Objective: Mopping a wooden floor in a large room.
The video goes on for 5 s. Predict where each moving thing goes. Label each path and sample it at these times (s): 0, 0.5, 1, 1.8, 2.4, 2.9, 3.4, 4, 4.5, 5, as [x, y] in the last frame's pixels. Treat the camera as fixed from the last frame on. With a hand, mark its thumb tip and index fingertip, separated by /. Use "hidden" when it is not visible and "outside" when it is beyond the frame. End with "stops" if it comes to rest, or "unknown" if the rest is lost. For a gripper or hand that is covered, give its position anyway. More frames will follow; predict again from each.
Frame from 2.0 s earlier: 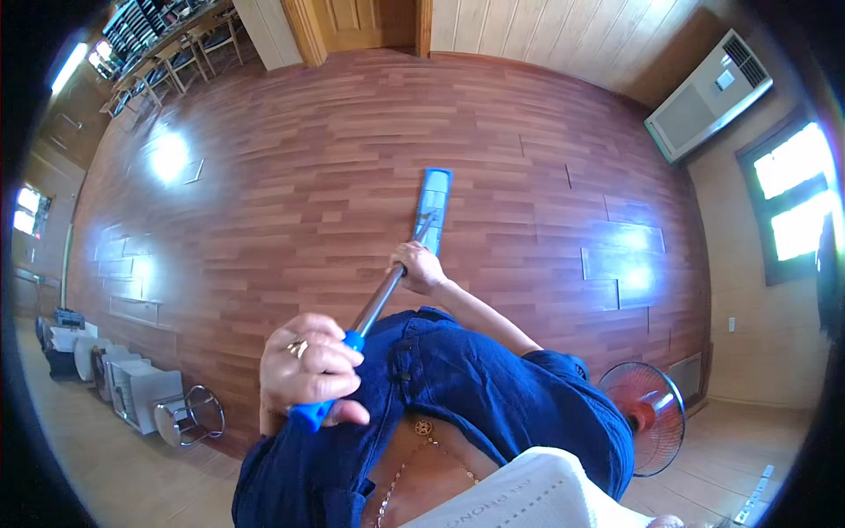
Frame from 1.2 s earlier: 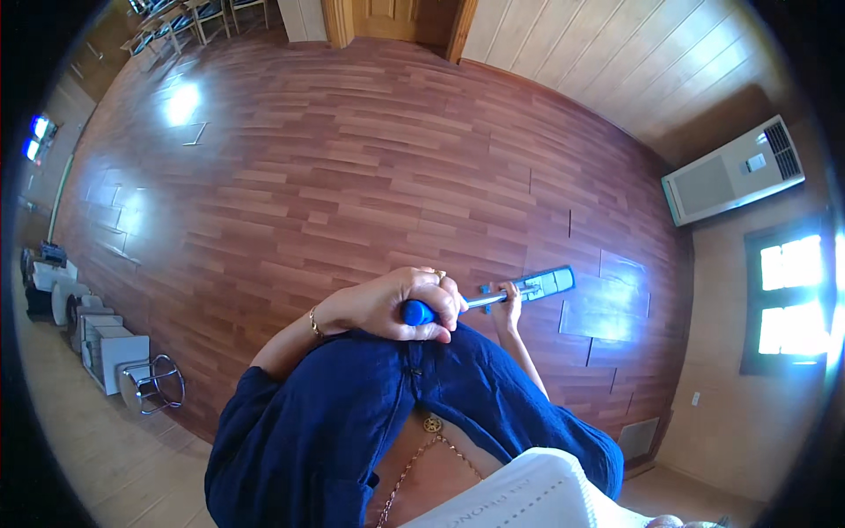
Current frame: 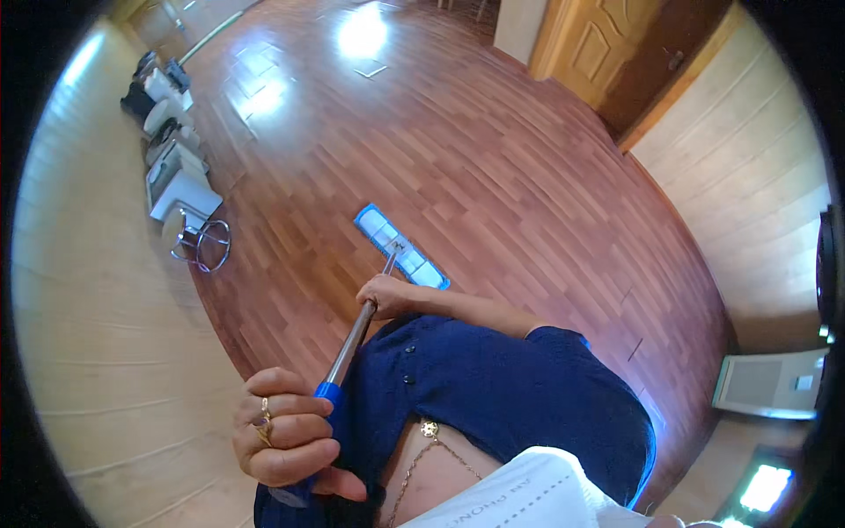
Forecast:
blue flat mop with metal pole: [371, 306] [428, 266] [557, 271] [593, 309] [470, 256] [548, 271] [506, 298] [423, 335] [384, 404] [352, 395]
left hand: [373, 491]/[335, 453] [400, 397]/[380, 365] [554, 320]/[555, 308] [617, 342]/[618, 332] [605, 411]/[643, 382] [550, 289]/[537, 278] [516, 296]/[503, 292] [432, 318]/[431, 317] [400, 379]/[392, 382] [369, 367]/[368, 372]
right hand: [368, 316]/[370, 309] [416, 269]/[423, 265] [544, 258]/[546, 258] [569, 301]/[574, 301] [546, 283]/[545, 268] [703, 348]/[711, 251] [690, 387]/[679, 353] [627, 340]/[599, 311] [483, 367]/[480, 356] [454, 400]/[458, 380]

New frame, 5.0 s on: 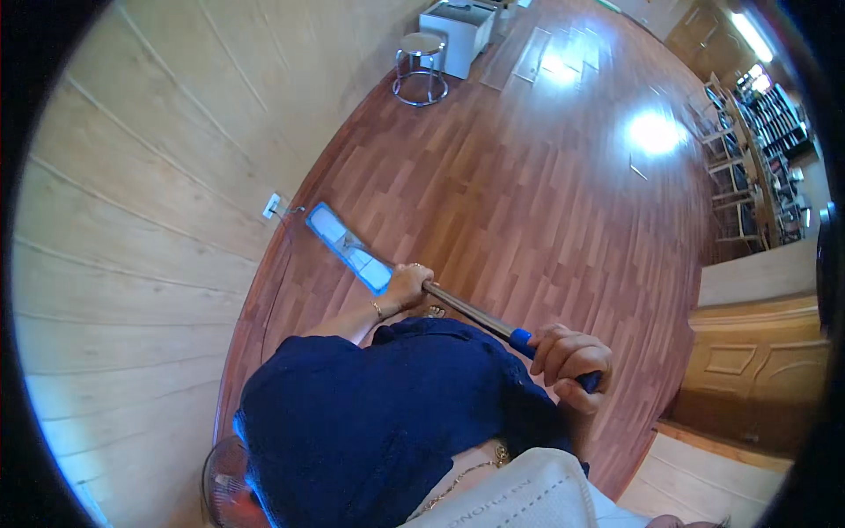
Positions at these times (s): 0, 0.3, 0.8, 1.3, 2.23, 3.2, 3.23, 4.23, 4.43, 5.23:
blue flat mop with metal pole: [429, 286] [463, 254] [551, 336] [570, 419] [533, 236] [557, 277] [562, 280] [595, 475] [596, 465] [661, 295]
left hand: [433, 285]/[425, 286] [462, 260]/[453, 257] [523, 351]/[524, 338] [535, 444]/[542, 435] [521, 252]/[518, 246] [530, 280]/[526, 276] [535, 283]/[532, 279] [547, 477]/[552, 473] [555, 467]/[560, 462] [632, 310]/[635, 303]
right hand: [555, 391]/[565, 384] [539, 370]/[549, 371] [544, 515]/[585, 480] outside [551, 318]/[555, 318] [626, 373]/[625, 369] [628, 378]/[628, 375] outside outside [692, 348]/[693, 351]

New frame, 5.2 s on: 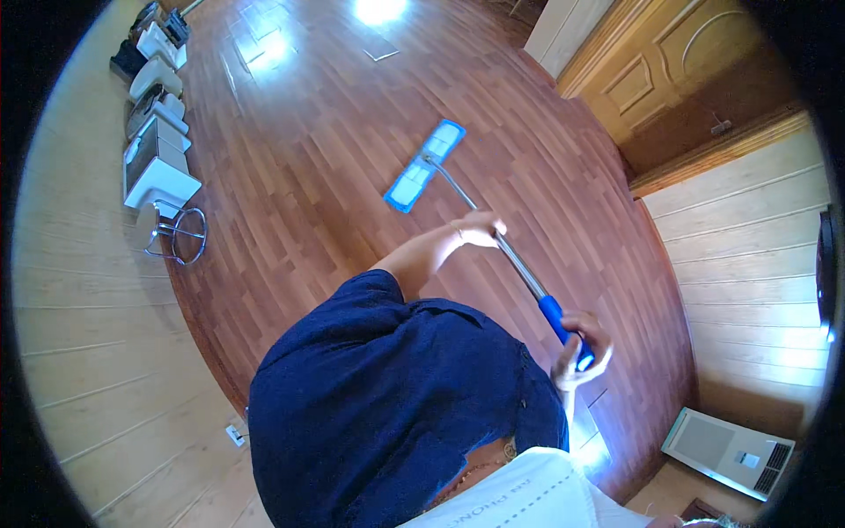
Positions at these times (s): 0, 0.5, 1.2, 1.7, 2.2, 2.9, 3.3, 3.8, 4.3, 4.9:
blue flat mop with metal pole: [498, 238] [390, 212] [414, 257] [514, 313] [459, 284] [555, 316] [594, 356] [588, 372] [611, 324] [651, 261]
left hand: [494, 244]/[490, 237] [404, 214]/[393, 216] [433, 259]/[419, 260] [514, 308]/[499, 302] [392, 371]/[396, 271] [535, 373]/[525, 353] [588, 374]/[594, 360] [620, 349]/[625, 343] [656, 280]/[663, 273] [673, 258]/[685, 246]
right hand: [574, 337]/[581, 327] [464, 296]/[474, 289] [528, 400]/[538, 389] [518, 501]/[508, 475] [450, 297]/[460, 280] [513, 301]/[514, 296] [562, 343]/[565, 342] [556, 370]/[559, 373] [567, 327]/[570, 335] [615, 269]/[618, 270]

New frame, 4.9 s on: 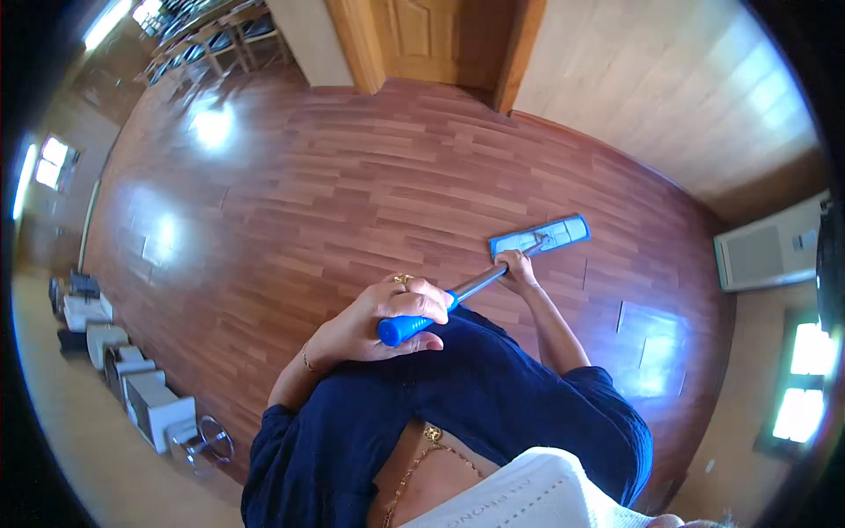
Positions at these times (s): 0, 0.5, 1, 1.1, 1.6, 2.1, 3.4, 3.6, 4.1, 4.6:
blue flat mop with metal pole: [496, 272] [367, 325] [306, 416] [310, 408] [408, 274] [528, 249] [363, 282] [329, 354] [324, 456] [316, 392]
left hand: [439, 351]/[444, 324] [366, 516]/[339, 494] outside outside [369, 386]/[357, 376] [485, 287]/[485, 274] [389, 374]/[368, 383] [391, 459]/[353, 470] outside [366, 478]/[352, 481]
right hand: [495, 272]/[499, 269] [384, 328]/[379, 318] [329, 409]/[329, 400] [332, 396]/[332, 390] [416, 268]/[425, 264] [521, 251]/[529, 248] [375, 281]/[371, 276] [353, 343]/[349, 337] [352, 437]/[347, 431] [333, 375]/[329, 374]

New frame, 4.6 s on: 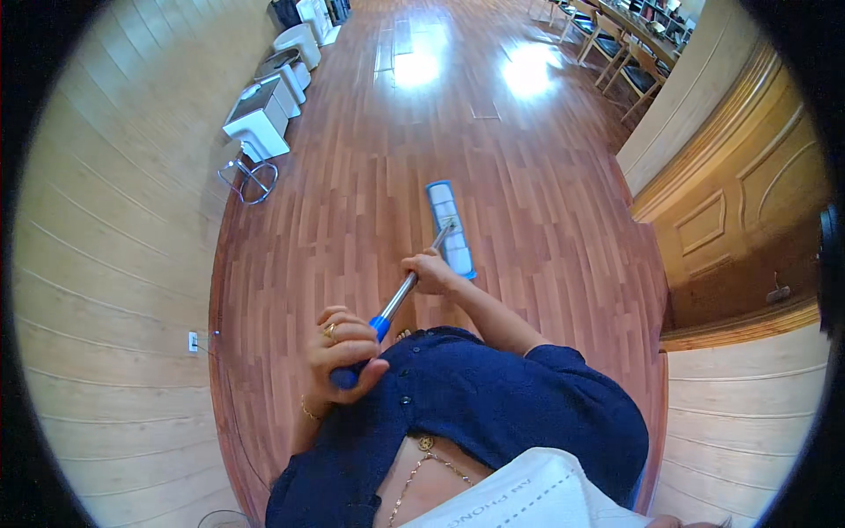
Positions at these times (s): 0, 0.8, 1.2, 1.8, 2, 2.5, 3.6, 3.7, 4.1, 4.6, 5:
blue flat mop with metal pole: [412, 277] [572, 282] [598, 332] [552, 344] [528, 327] [458, 267] [339, 273] [359, 269] [457, 305] [456, 411] [389, 465]
left hand: [391, 364]/[378, 351] [536, 345]/[547, 332] [558, 350]/[572, 334] [526, 298]/[523, 294] [472, 295]/[469, 284] [399, 330]/[388, 313] [208, 290]/[229, 277] [235, 265]/[253, 259] [349, 286]/[361, 277] [359, 381]/[378, 373] [295, 433]/[322, 428]
right hand: [411, 284]/[410, 280] [546, 281]/[556, 281] [573, 323]/[579, 330] [528, 344]/[534, 356] [508, 326]/[517, 338] [447, 270]/[461, 271] [362, 285]/[373, 280] [378, 281]/[388, 279] [460, 313]/[465, 312] [459, 398]/[463, 400] [405, 441]/[407, 442]

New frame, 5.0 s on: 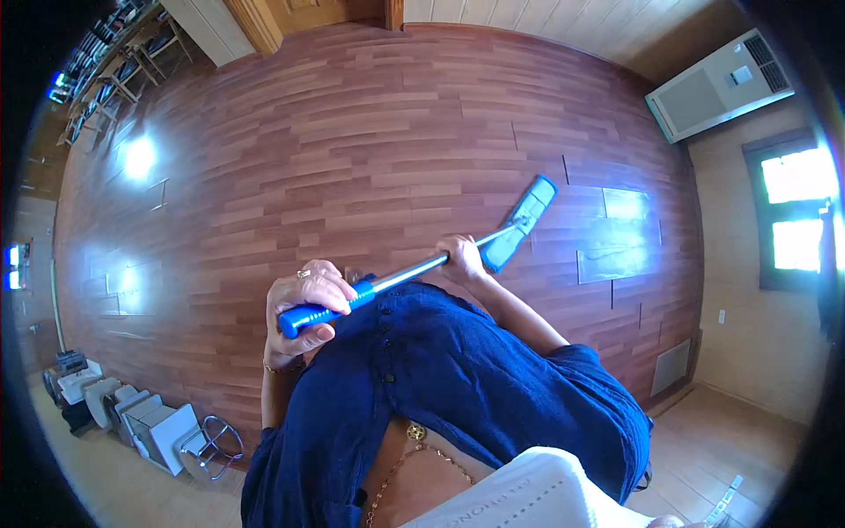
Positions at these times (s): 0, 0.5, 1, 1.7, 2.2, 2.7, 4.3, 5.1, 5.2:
blue flat mop with metal pole: [442, 259] [423, 331] [295, 417] [275, 512] [279, 482] [288, 383] [228, 371] [316, 396] [302, 397]
left hand: [336, 341]/[343, 309] [331, 442]/[325, 425] outside outside outside [288, 514]/[276, 507] [292, 374]/[249, 354] [363, 348]/[354, 351] [343, 347]/[337, 349]
right hand: [436, 259]/[437, 257] [417, 311]/[434, 310] [310, 382]/[323, 369] [305, 478]/[299, 476] [310, 446]/[302, 445] [316, 346]/[311, 333] [287, 380]/[269, 369] outside/[479, 516] outside/[441, 503]

